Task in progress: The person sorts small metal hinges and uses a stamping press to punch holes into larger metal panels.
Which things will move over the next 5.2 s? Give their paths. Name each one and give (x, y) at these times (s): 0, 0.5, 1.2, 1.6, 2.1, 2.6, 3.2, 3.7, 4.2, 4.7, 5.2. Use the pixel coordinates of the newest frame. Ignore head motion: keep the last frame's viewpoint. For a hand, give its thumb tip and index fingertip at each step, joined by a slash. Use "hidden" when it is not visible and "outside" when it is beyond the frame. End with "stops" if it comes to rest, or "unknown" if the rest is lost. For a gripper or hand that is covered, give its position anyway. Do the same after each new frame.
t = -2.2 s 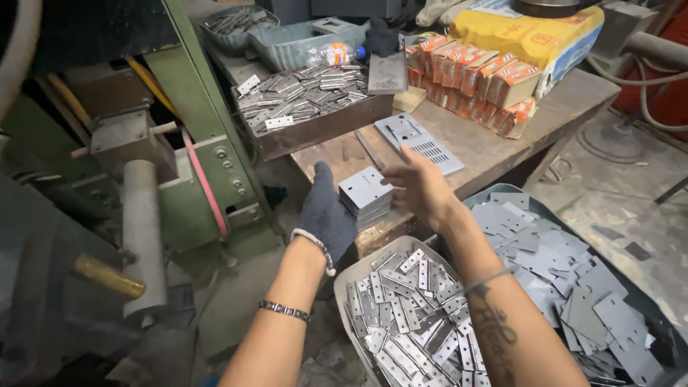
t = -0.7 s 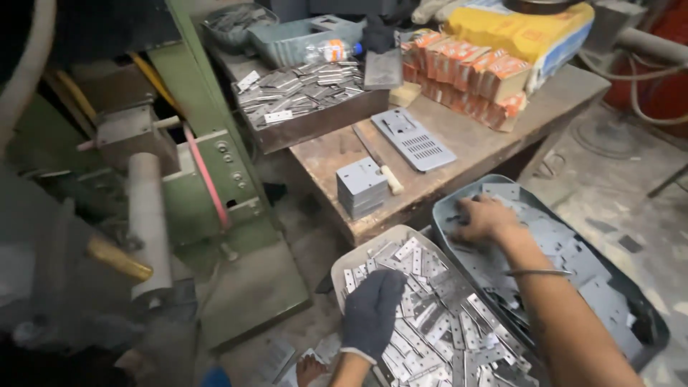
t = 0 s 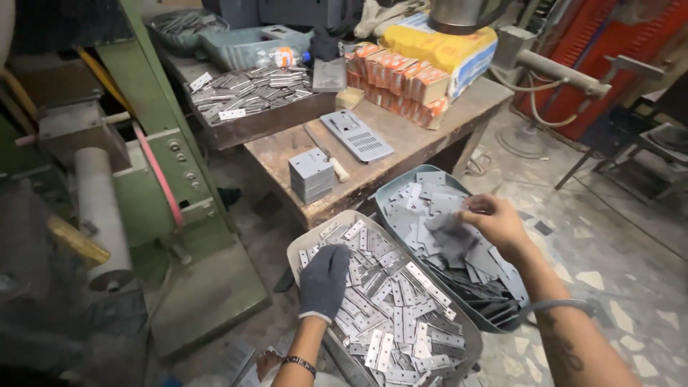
handful of small grey notched metal plates: hidden (352, 277) (342, 297) (335, 295) (341, 293) (344, 291) (341, 291) (345, 297) (344, 290) (336, 289) (336, 291)
left hand: (343, 251)/(343, 250) (338, 250)/(348, 238) (309, 262)/(359, 259) (314, 268)/(337, 264) (324, 268)/(338, 260) (339, 272)/(347, 261) (316, 265)/(341, 260) (339, 273)/(344, 254) (313, 260)/(347, 260) (323, 270)/(334, 260) (308, 261)/(337, 259)
right hand: (458, 217)/(461, 210) (410, 221)/(413, 209) (369, 262)/(362, 258) (428, 263)/(435, 222) (459, 209)/(470, 212) (434, 224)/(447, 207) (442, 201)/(442, 206) (437, 252)/(464, 233) (445, 222)/(442, 213) (386, 279)/(386, 240) (376, 242)/(380, 235)

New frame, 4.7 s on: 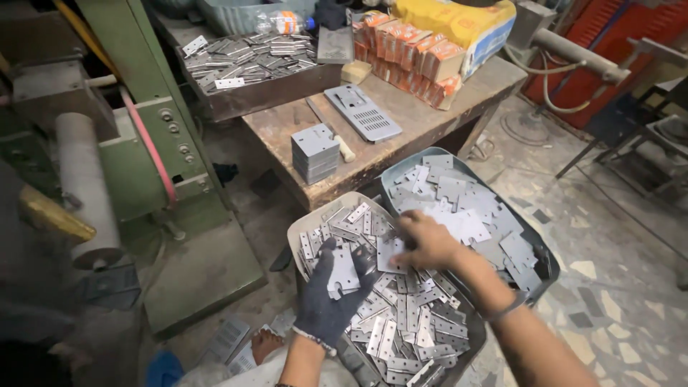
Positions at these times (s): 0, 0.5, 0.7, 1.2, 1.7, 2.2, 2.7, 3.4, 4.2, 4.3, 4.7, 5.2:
handful of small grey notched metal plates: (342, 271) (343, 274) (345, 274) (344, 269) (349, 269) (345, 271) (347, 271) (349, 273) (347, 277) (344, 277) (349, 272) (356, 271)
left hand: (329, 252)/(340, 241) (313, 242)/(343, 240) (324, 248)/(345, 241) (332, 243)/(341, 243) (327, 244)/(351, 239) (325, 244)/(344, 246) (327, 244)/(346, 244) (326, 246)/(349, 243) (326, 252)/(342, 245) (321, 251)/(342, 246) (318, 249)/(345, 242) (320, 243)/(364, 239)
right hand: (393, 261)/(394, 221) (386, 224)/(390, 217) (376, 282)/(369, 254) (438, 215)/(452, 201) (357, 214)/(371, 222) (445, 226)/(457, 208) (473, 259)/(470, 259) (422, 209)/(424, 212) (442, 189)/(454, 187) (440, 182)/(449, 180) (372, 279)/(368, 273) (382, 271)/(356, 227)

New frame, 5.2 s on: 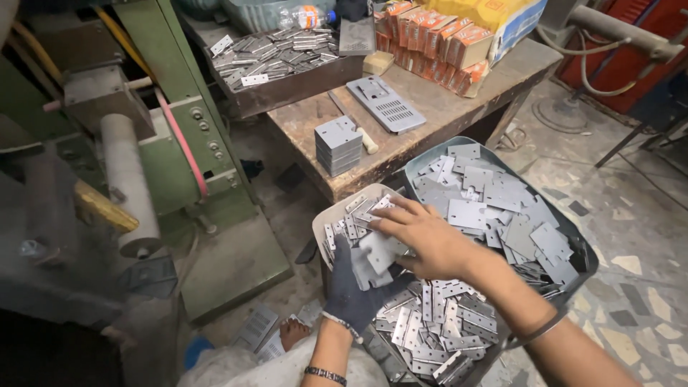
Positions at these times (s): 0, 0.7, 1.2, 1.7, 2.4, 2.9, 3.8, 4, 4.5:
handful of small grey notched metal plates: (375, 259) (361, 257) (365, 256) (366, 263) (366, 264) (365, 275) (369, 254) (368, 248) (356, 258)
left hand: (340, 232)/(383, 229) (338, 239)/(354, 231) (352, 241)/(356, 231) (352, 245)/(352, 236) (352, 246)/(355, 235) (366, 257)/(373, 240) (350, 244)/(342, 230) (340, 241)/(349, 227) (332, 237)/(353, 233)
right hand: (401, 260)/(375, 216) (464, 211)/(464, 199) (418, 193)/(421, 185) (440, 202)/(454, 195) (472, 168)/(476, 174) (405, 202)/(408, 192) (394, 251)/(400, 252) (385, 245)/(385, 242) (448, 195)/(466, 183)

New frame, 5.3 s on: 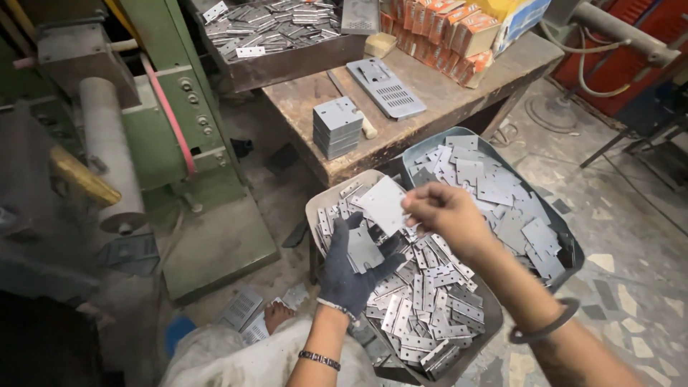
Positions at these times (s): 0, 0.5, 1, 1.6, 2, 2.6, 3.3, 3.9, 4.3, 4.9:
left hand: (337, 222)/(362, 216) (363, 244)/(348, 213) (356, 243)/(347, 222) (326, 221)/(357, 213) (339, 228)/(352, 220) (347, 229)/(351, 227) (335, 220)/(368, 219) (338, 227)/(361, 228) (333, 222)/(362, 222) (327, 229)/(367, 231)
right hand: (409, 207)/(406, 206) (440, 202)/(464, 192) (501, 184)/(501, 191) (405, 219)/(400, 209) (454, 185)/(452, 172) (480, 177)/(486, 176) (379, 206)/(375, 206) (441, 190)/(468, 162) (438, 180)/(437, 177) (399, 206)/(397, 214)

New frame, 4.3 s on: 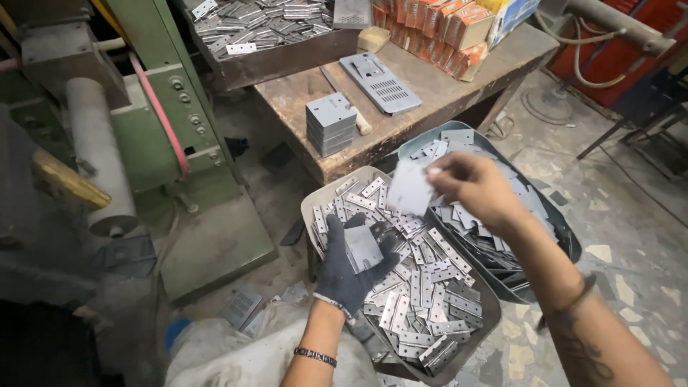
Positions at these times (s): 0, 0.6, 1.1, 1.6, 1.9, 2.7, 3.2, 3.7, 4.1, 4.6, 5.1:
handful of small grey notched metal plates: (362, 247) (359, 247) (356, 259) (361, 251) (362, 250) (388, 261) (401, 257) (397, 246) (341, 94) (318, 97) (323, 100)
left hand: (331, 217)/(361, 217) (326, 224)/(366, 226) (326, 225)/(364, 220) (332, 224)/(373, 220) (331, 224)/(375, 222) (388, 245)/(386, 228) (393, 250)/(395, 239) (380, 235)/(394, 230) (347, 229)/(361, 219) (354, 231)/(361, 217) (361, 232)/(364, 218)
right hand: (437, 173)/(436, 170) (397, 200)/(396, 208) (366, 289)/(343, 224) (366, 287)/(355, 218) (360, 282)/(358, 219) (402, 278)/(371, 232) (416, 287)/(366, 214) (407, 269)/(388, 224) (329, 111)/(367, 97) (303, 117)/(336, 97) (338, 135)/(301, 89)

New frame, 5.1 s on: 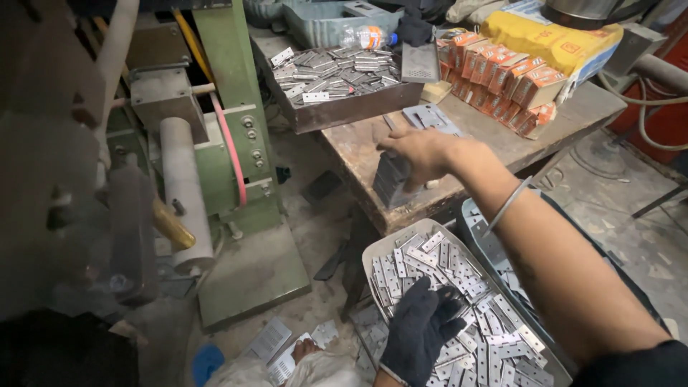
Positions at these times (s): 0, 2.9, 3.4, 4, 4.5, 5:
handful of small grey notched metal plates: (400, 157) (405, 189) stops
small steel hinge: hidden hidden hidden (445, 346) outside outside
left hand: (428, 297)/(428, 279) outside unknown
right hand: (412, 193)/(378, 144) (404, 376)/(416, 351) (429, 373)/(430, 357) (444, 367)/(439, 356) outside outside

